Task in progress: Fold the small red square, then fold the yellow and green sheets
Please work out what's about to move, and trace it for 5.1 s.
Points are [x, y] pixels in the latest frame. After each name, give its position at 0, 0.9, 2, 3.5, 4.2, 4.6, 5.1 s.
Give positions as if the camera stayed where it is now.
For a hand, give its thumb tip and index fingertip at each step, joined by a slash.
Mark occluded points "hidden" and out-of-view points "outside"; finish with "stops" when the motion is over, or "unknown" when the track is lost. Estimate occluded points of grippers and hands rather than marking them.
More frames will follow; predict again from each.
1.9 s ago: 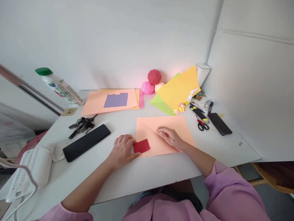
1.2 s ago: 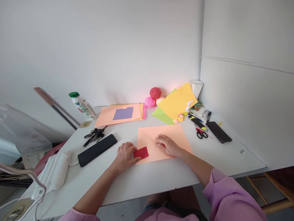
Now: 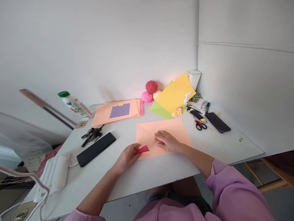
small red paper square: [143, 149] [155, 145] [155, 150] stops
thin red pen: [161, 142] [164, 140] [164, 147] stops
left hand: [140, 153]/[140, 147] [154, 146]/[154, 143] [149, 151]/[149, 152] [149, 152]/[150, 152] [150, 151]/[150, 156] stops

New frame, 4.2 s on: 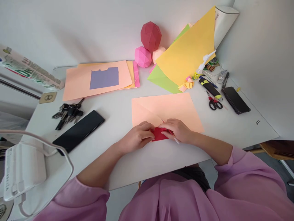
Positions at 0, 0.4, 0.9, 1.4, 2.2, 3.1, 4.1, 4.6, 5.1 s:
thin red pen: [172, 133] [171, 133] [171, 132] [171, 133] [174, 134] [176, 134] [187, 119] [190, 130] [185, 140]
left hand: [154, 137]/[155, 142] [154, 136]/[155, 141] [154, 136]/[154, 142] [155, 137]/[159, 142] [149, 137]/[166, 138] [152, 138]/[166, 139] [152, 141]/[165, 138] [154, 142]/[166, 138] [155, 143]/[166, 138]
right hand: [162, 131]/[159, 130] [162, 131]/[159, 130] [162, 131]/[159, 129] [162, 131]/[159, 130] [164, 131]/[162, 130] [166, 136]/[163, 131] [185, 110]/[173, 118] [176, 130]/[181, 131] [173, 138]/[178, 140]

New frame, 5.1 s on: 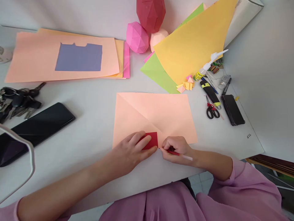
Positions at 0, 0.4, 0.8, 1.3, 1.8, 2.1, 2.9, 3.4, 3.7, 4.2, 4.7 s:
small red paper square: [151, 140] [151, 140] [151, 140] [150, 140] [151, 140] [150, 143] [142, 138] [144, 137] [144, 142] [113, 108] [118, 108]
creased peach paper sheet: [154, 119] [154, 119] [154, 119] [154, 119] [154, 119] [154, 119] [159, 117] [160, 119] [157, 120] [149, 127] [155, 123]
thin red pen: [176, 153] [176, 153] [176, 153] [176, 153] [179, 141] [207, 113] [189, 114] [190, 117] [190, 116] [197, 114] [185, 119]
left hand: [141, 152]/[155, 147] [141, 151]/[156, 147] [141, 151]/[155, 147] [142, 151]/[155, 147] [140, 147]/[154, 145] [141, 142]/[150, 145] [141, 141]/[138, 137] [138, 140]/[137, 135] [137, 141]/[136, 145] [110, 112]/[107, 114] [114, 113]/[113, 110]
right hand: [164, 149]/[169, 152] [163, 148]/[169, 152] [164, 148]/[169, 152] [163, 148]/[169, 152] [164, 139]/[170, 141] [202, 101]/[195, 105] [184, 113]/[185, 103] [185, 114]/[183, 108] [185, 116]/[182, 109] [190, 113]/[190, 104] [179, 119]/[180, 108]

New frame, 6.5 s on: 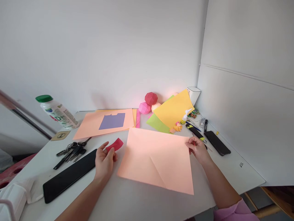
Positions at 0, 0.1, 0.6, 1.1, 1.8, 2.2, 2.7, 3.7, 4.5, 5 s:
small red paper square: [115, 145] [116, 146] [116, 148] [135, 149] [124, 146] [126, 145] [126, 146] hidden hidden [103, 144]
creased peach paper sheet: [158, 158] [156, 152] [154, 145] [137, 136] [116, 126] stops
thin red pen: [194, 145] [193, 144] [188, 145] [173, 151] hidden hidden hidden [162, 157] [172, 165] [164, 162]
yellow paper sheet: [175, 109] [175, 109] [175, 109] [175, 109] [174, 106] [174, 106] [163, 116] [155, 130] [149, 154] [151, 147]
green paper sheet: [157, 123] [157, 123] [157, 123] [157, 123] [157, 121] [159, 117] [170, 118] [144, 168] [131, 162] [131, 163]
pink paper sheet: hidden hidden hidden hidden hidden [159, 120] [159, 117] [122, 186] [113, 179] [122, 125]
left hand: [115, 147]/[109, 143] [115, 147]/[109, 144] [113, 151]/[112, 151] [139, 164]/[141, 149] [131, 154]/[126, 158] [132, 155]/[129, 154] [129, 152]/[134, 154] [131, 153]/[130, 151] [121, 148]/[124, 148] [127, 151]/[114, 137]
right hand: [185, 142]/[190, 143] [186, 141]/[191, 142] [182, 141]/[186, 143] [168, 149]/[170, 150] [163, 127]/[165, 124] [167, 121]/[168, 123] [172, 128]/[170, 126] [158, 155]/[157, 146] [162, 159]/[161, 162] [159, 162]/[155, 153]

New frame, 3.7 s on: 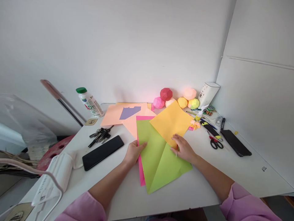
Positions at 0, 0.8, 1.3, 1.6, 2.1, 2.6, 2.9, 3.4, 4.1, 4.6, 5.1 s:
small red paper square: hidden hidden [126, 131] [153, 142] [154, 141] [154, 141] [154, 141] [155, 140] [154, 141] [154, 141] [156, 146]
thin red pen: [177, 149] [190, 156] [180, 154] [183, 148] [185, 146] [189, 139] [191, 138] [194, 135] stops
yellow paper sheet: [171, 123] [168, 142] [168, 137] stops
green paper sheet: [159, 157] [148, 150] [149, 150] [146, 138] stops
pink paper sheet: [141, 169] [134, 162] [142, 116] [144, 120] stops
left hand: [147, 143]/[147, 141] [139, 137]/[141, 138] [145, 140]/[134, 127] [155, 156]/[158, 146] [154, 156]/[157, 146] [154, 156]/[157, 146] [154, 156]/[156, 146] [154, 156]/[157, 146] [154, 156]/[157, 146] [155, 156]/[156, 147] [157, 156]/[153, 158]
right hand: [171, 148]/[170, 139] [177, 151]/[176, 154] [172, 154]/[169, 146] [177, 145]/[172, 140] [181, 143]/[174, 139] [189, 139]/[182, 132] [185, 139]/[182, 140] [225, 134]/[233, 132] [225, 140]/[235, 135] [183, 143]/[182, 137] [181, 149]/[176, 146]

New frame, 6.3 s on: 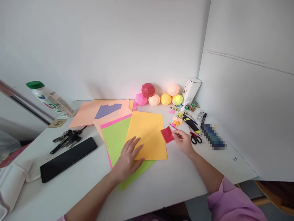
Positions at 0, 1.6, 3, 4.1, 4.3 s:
small red paper square: [168, 134] [187, 122] stops
green paper sheet: [118, 140] hidden [123, 150] stops
pink paper sheet: [115, 122] hidden [115, 162] [117, 161] [118, 161]
right hand: [173, 134]/[172, 133] [192, 124]/[191, 123] stops

